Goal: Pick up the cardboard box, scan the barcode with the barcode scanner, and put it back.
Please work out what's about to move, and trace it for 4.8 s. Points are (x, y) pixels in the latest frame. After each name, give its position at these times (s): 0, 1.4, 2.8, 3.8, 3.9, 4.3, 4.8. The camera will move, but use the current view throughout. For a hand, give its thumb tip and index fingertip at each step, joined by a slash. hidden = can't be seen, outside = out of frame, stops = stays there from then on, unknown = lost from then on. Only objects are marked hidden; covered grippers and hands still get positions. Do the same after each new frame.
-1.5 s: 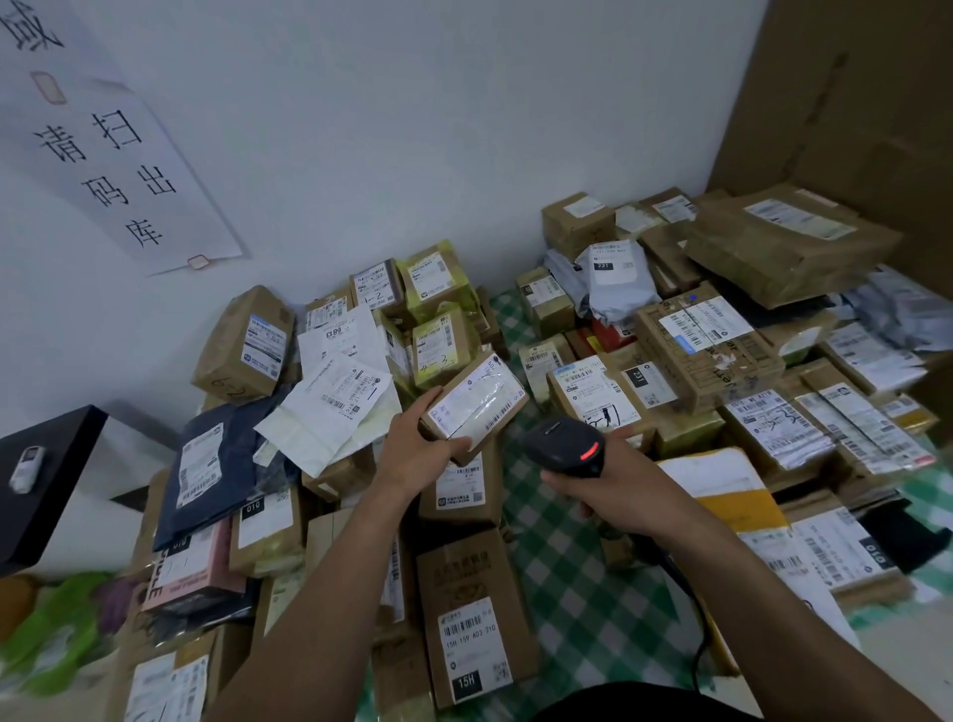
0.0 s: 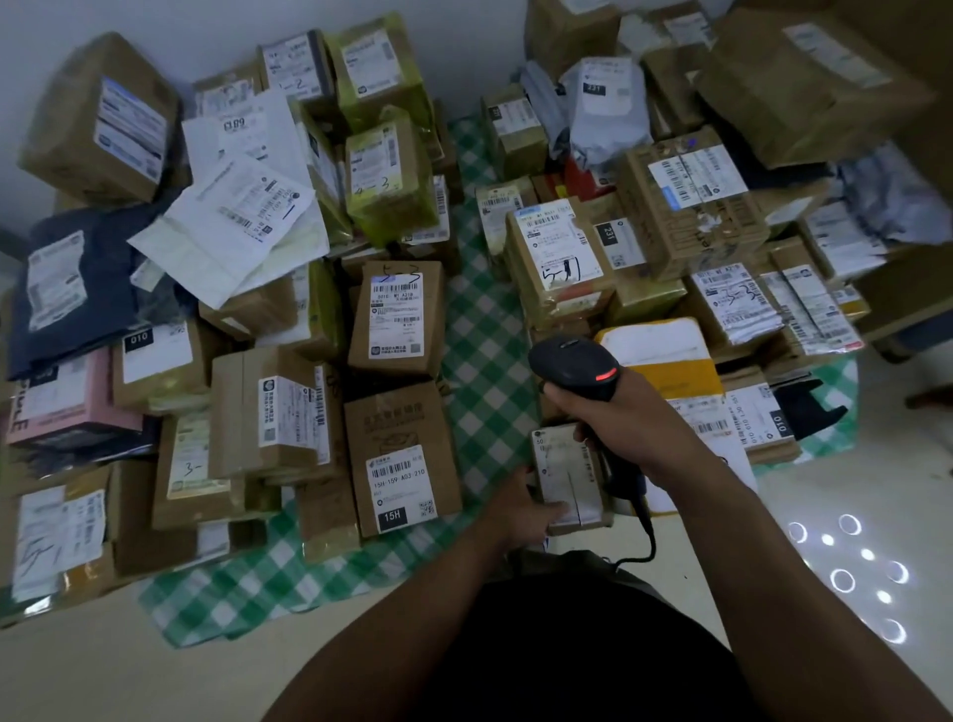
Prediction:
black barcode scanner: (578, 369) (479, 408) (539, 283) (515, 290) (519, 290) (604, 205) (582, 206)
tall brown box with printed text: (401, 460) (442, 476) (388, 182) (391, 192) (391, 189) (454, 90) (527, 111)
left hand: (563, 506)/(547, 477) (454, 485)/(397, 445) (424, 263)/(290, 127) (421, 270)/(305, 138) (423, 269)/(304, 140) (470, 182)/(373, 80) (524, 136)/(475, 84)
right hand: (547, 388)/(552, 374) (454, 427)/(459, 415) (502, 311)/(502, 292) (484, 319)/(483, 300) (486, 316)/(487, 295) (567, 223)/(564, 208) (550, 212)/(551, 215)

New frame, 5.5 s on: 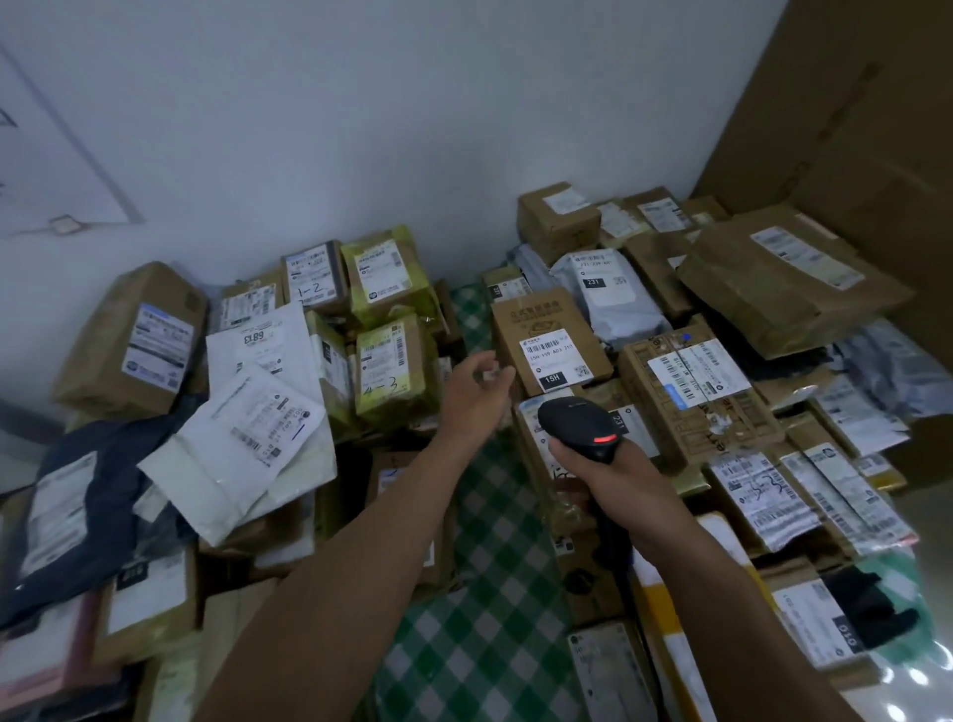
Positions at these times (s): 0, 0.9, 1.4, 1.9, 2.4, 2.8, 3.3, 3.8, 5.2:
black barcode scanner: (582, 429) (545, 451) (554, 470) (583, 501) (568, 506) (583, 503) (620, 541) (626, 556) (543, 579)
yellow-taped box marked 4-3: (395, 366) (424, 359) (422, 381) (477, 377) (468, 388) (470, 401) (522, 597) (552, 678) outside
brown box with blue-scribbled label: (410, 514) (410, 514) (410, 514) (410, 514) (410, 514) (410, 514) (410, 514) (410, 514) (425, 524)
left hand: (511, 365)/(498, 354) (455, 391)/(408, 377) (430, 421)/(400, 395) (450, 415)/(423, 342) (433, 414)/(416, 333) (448, 436)/(430, 365) (528, 640)/(492, 598) (563, 717)/(529, 669) (462, 547)/(374, 516)
right hand: (548, 437)/(552, 431) (514, 466)/(518, 446) (521, 491)/(526, 464) (544, 534)/(555, 500) (525, 547)/(546, 475) (540, 543)/(554, 478) (580, 570)/(589, 533) (590, 585)/(595, 548) (511, 602)/(519, 578)

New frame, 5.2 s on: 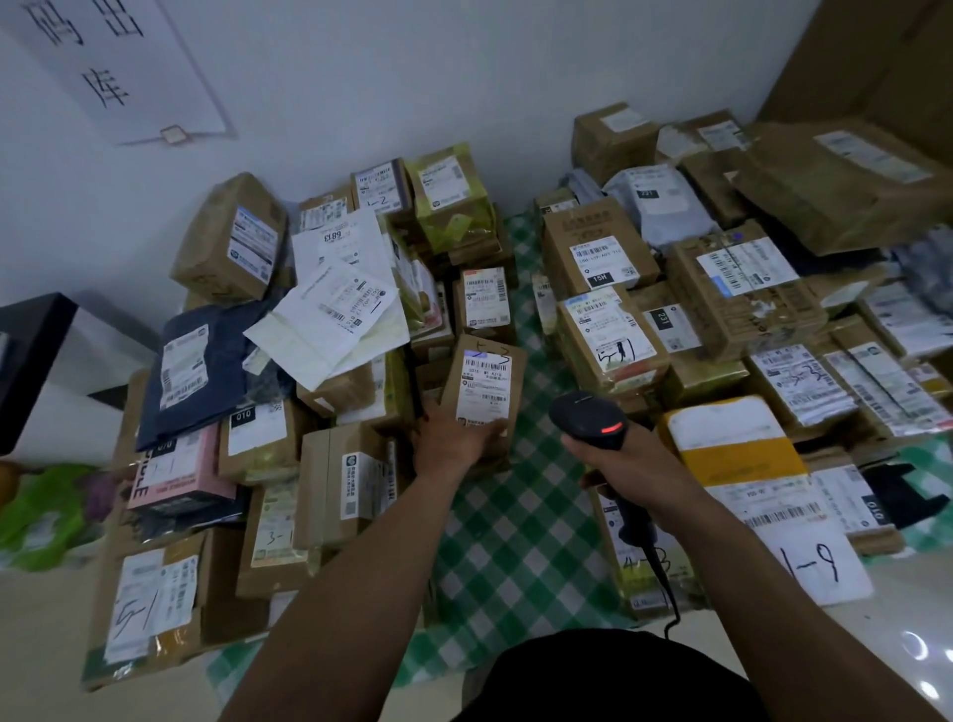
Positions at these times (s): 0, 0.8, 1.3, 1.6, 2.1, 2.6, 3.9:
black barcode scanner: (590, 421) (560, 418) (632, 423) (649, 427) (538, 399) (426, 368) (615, 102)
brown box with blue-scribbled label: (484, 390) (528, 382) (543, 381) (543, 379) (410, 368) (274, 321) (513, 108)
left hand: (515, 414)/(435, 395) (476, 439)/(451, 430) (579, 403)/(534, 387) (581, 410)/(519, 381) (448, 439)/(358, 376) (342, 385)/(230, 321) (520, 135)/(485, 131)
right hand: (561, 436)/(568, 422) (534, 435)/(536, 420) (601, 436)/(608, 424) (619, 445)/(622, 438) (512, 427)/(506, 420) (392, 404)/(401, 388) (586, 97)/(581, 116)

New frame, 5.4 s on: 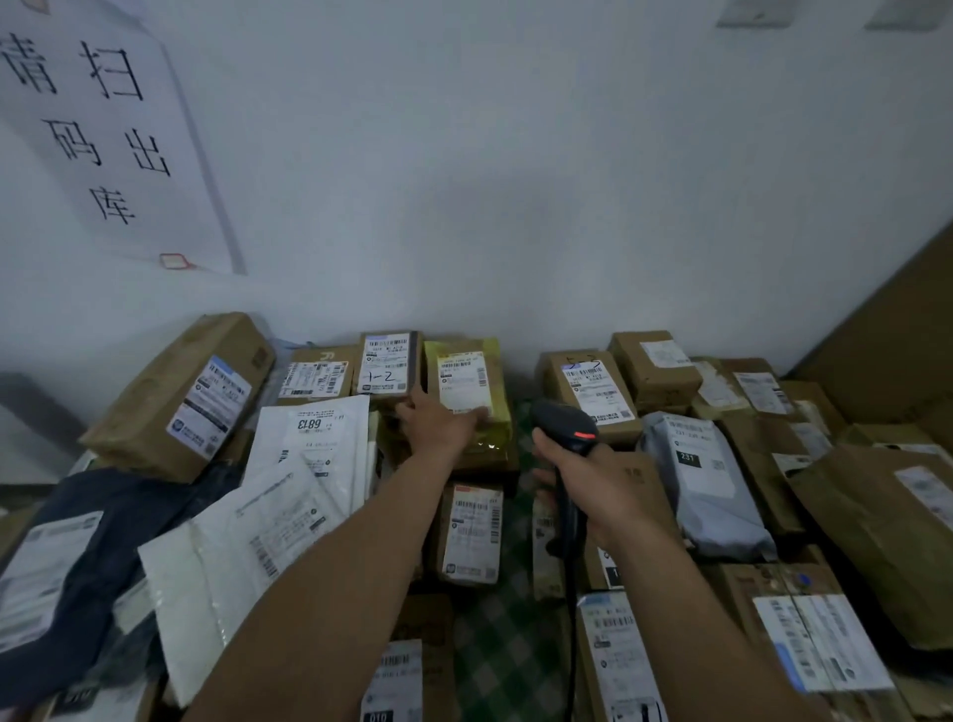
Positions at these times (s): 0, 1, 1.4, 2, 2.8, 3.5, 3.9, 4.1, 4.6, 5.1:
black barcode scanner: (564, 430) (580, 479) (532, 654) outside (484, 720) (720, 579) (657, 569) (594, 583) (564, 584) (574, 630)
larger box wrapped in yellow tape: (468, 390) (476, 448) (419, 500) (382, 481) (400, 481) (616, 452) (657, 489) (662, 502) stops
small box with red-cornered label: (471, 533) (471, 533) (471, 533) (471, 533) (471, 533) (471, 533) (471, 533) (470, 528) (497, 537) (489, 580)
left hand: (490, 409)/(413, 384) (477, 519)/(421, 452) (416, 649)/(310, 501) (394, 640)/(269, 491) (408, 626)/(300, 483) (644, 519)/(584, 446) (600, 514)/(609, 505) (501, 563)/(463, 523) (506, 593)/(462, 530) (479, 615)/(463, 558)
right hand: (533, 431)/(533, 432) (535, 482)/(542, 465) (449, 681)/(469, 607) outside outside/(423, 699) (666, 571)/(663, 570) (610, 569)/(613, 561) (552, 585)/(551, 589) (529, 589)/(531, 582) (536, 639)/(536, 633)

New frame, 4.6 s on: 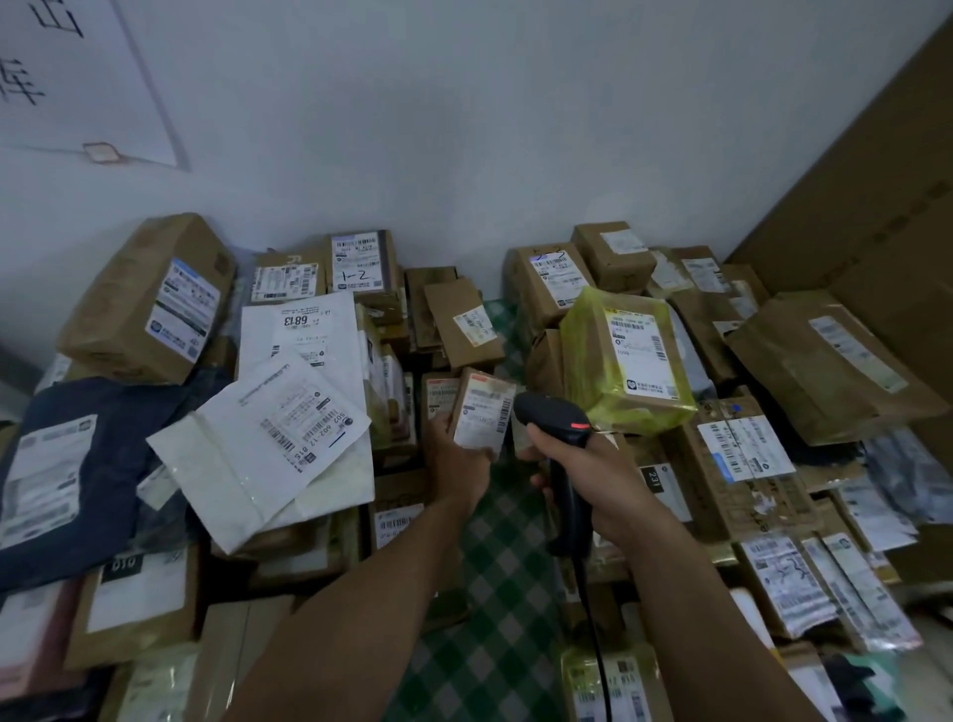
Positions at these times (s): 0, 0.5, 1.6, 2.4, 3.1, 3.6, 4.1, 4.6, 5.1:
black barcode scanner: (554, 421) (567, 447) (562, 659) (606, 632) (597, 580) (565, 619) (565, 644) (567, 695) outside
small box with red-cornered label: (482, 412) (488, 430) (472, 496) (492, 553) (523, 518) stops
brown box with green edge and 010 label: (402, 524) (402, 524) (402, 524) (402, 524) (402, 524) (413, 540) (444, 553) (449, 582) (454, 609)
left hand: (494, 457)/(451, 411) (480, 463)/(461, 420) (432, 502)/(454, 444) (476, 586)/(454, 530) (535, 542)/(516, 506) (439, 601)/(375, 569) (452, 628)/(382, 584) (461, 663)/(404, 628) (453, 713)/(398, 609)
right hand: (525, 427)/(525, 425) (537, 457)/(536, 455) (517, 696)/(526, 686) (562, 658)/(562, 645) (562, 597)/(565, 605) (531, 645)/(535, 647) (530, 671)/(535, 668) outside/(539, 720) outside

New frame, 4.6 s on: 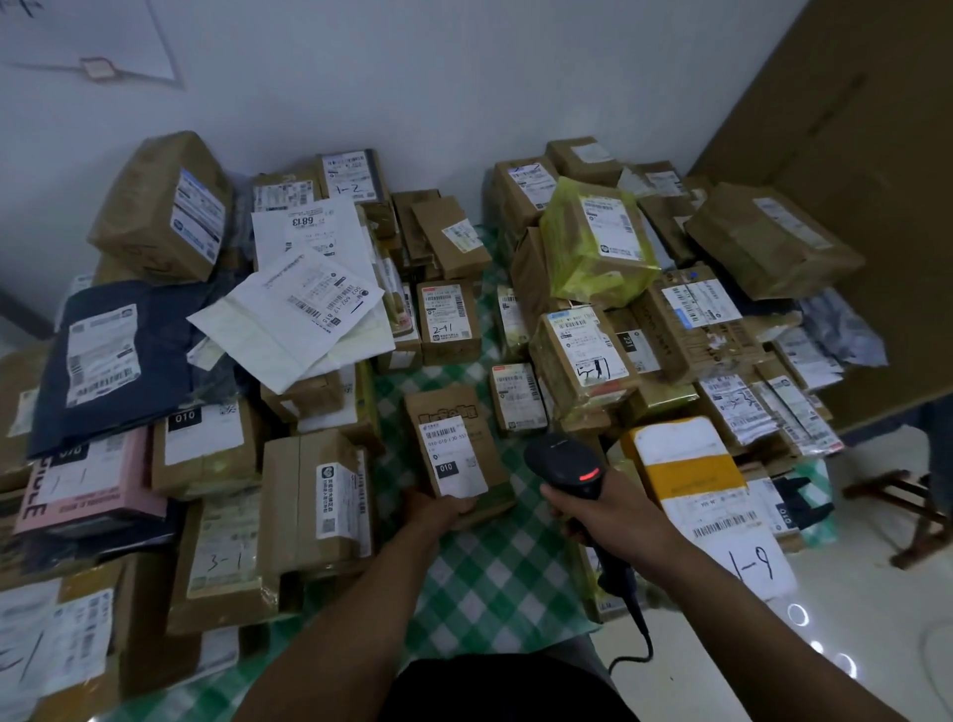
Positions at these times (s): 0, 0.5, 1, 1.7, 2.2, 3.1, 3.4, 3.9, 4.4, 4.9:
black barcode scanner: (566, 464) (575, 472) (547, 461) (560, 461) (572, 480) (572, 411) (566, 377) (552, 371) (553, 367) (570, 365)
brown box with green edge and 010 label: (459, 451) (469, 436) (480, 409) (477, 443) (502, 541) (523, 523) stops
small brown box marked 2-11: (447, 316) (447, 316) (447, 316) (447, 316) (447, 316) (447, 316) (451, 309) (464, 312) (467, 313) (468, 331)
left hand: (476, 503)/(423, 492) (476, 509)/(424, 434) (483, 482)/(430, 415) (483, 511)/(439, 440) (491, 605)/(471, 532) (492, 430)/(462, 423) (479, 347)/(444, 327) (478, 341)/(448, 323) (489, 340)/(452, 323) (491, 369)/(440, 336)
right hand: (539, 486)/(545, 488) (550, 496)/(550, 481) (523, 481)/(526, 482) (534, 481)/(530, 467) (546, 497)/(542, 493) (546, 425)/(547, 425) (543, 388)/(543, 392) (531, 381)/(530, 387) (534, 378)/(533, 382) (547, 378)/(546, 382)

